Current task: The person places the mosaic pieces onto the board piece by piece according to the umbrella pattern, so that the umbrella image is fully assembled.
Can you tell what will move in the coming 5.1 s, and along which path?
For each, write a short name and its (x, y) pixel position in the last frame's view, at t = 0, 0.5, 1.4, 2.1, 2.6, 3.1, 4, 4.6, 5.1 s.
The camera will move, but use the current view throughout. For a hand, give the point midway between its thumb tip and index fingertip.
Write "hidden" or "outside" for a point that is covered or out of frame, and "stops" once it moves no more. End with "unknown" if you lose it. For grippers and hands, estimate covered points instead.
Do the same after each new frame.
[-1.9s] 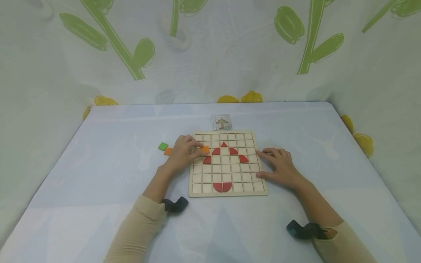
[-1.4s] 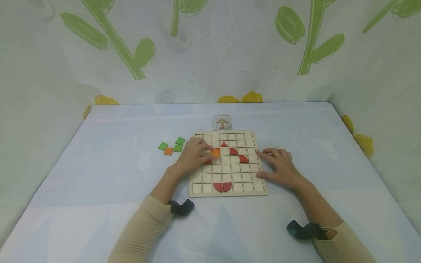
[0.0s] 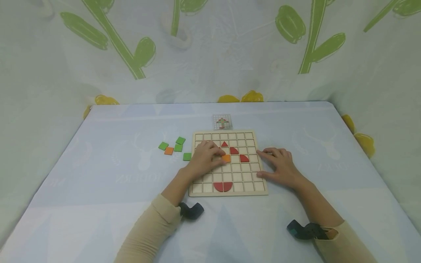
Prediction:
orange square tile: (169, 151) (169, 151) (169, 151) (169, 151) (169, 151) (168, 151) (169, 151) (176, 153) (183, 155)
left hand: (225, 160) (222, 159) (205, 158) (188, 157) (177, 154) (168, 151) (167, 153) (174, 155) (182, 157)

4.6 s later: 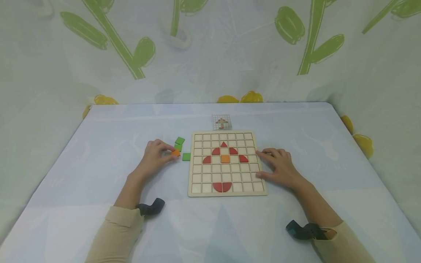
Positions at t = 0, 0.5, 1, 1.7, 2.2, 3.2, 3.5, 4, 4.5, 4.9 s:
orange square tile: (176, 153) (182, 155) (190, 158) (202, 165) (209, 169) (225, 176) stops
left hand: (174, 155) (181, 157) (189, 161) (202, 168) (209, 172) (225, 179) (227, 179) (227, 179) (225, 176) (220, 169)

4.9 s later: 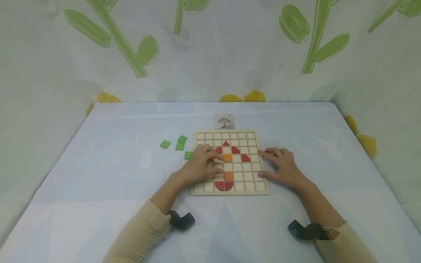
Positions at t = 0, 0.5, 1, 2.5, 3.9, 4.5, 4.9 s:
green square tile: (188, 155) (188, 155) (188, 155) (189, 154) (209, 150) (221, 150) (226, 149)
left hand: (222, 168) (211, 161) (198, 153) (184, 155) (205, 152) (218, 151) (223, 150)

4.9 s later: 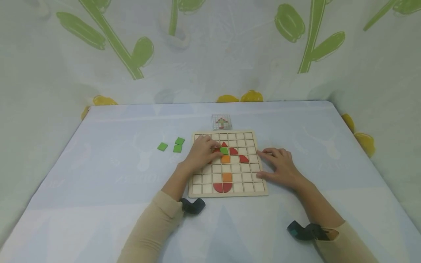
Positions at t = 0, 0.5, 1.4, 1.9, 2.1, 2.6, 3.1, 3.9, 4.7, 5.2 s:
green square tile: (178, 148) (178, 148) (178, 148) (178, 148) (178, 148) (178, 148) (179, 148) (183, 150) (199, 153) (209, 156)
left hand: (221, 151) (222, 151) (204, 151) (192, 152) (187, 150) (179, 148) (178, 149) (181, 151) (197, 155) (208, 158)

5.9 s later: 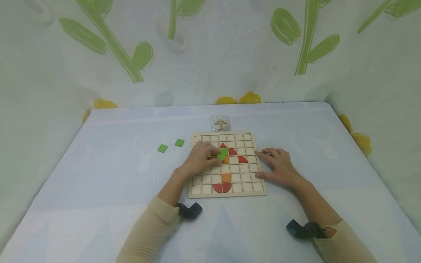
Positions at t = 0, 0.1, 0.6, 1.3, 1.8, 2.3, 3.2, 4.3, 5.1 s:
green square tile: (222, 156) (224, 157) (233, 159) stops
green square tile: (180, 142) (180, 142) (180, 142) (180, 142) (180, 142) (180, 142) hidden (181, 142) (189, 145)
left hand: (221, 158) (222, 159) (231, 160) (233, 160) (227, 159) (216, 156) (188, 147) (178, 144) (186, 148)

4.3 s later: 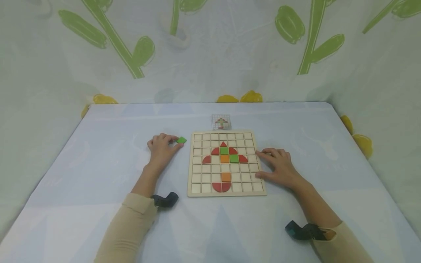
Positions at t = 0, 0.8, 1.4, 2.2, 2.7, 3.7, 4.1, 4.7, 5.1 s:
green square tile: (182, 140) (189, 143) (201, 147) (215, 157) stops
left hand: (178, 142) (187, 146) (199, 149) (213, 159) (214, 160) (206, 156) (198, 151) (184, 147) (174, 145)

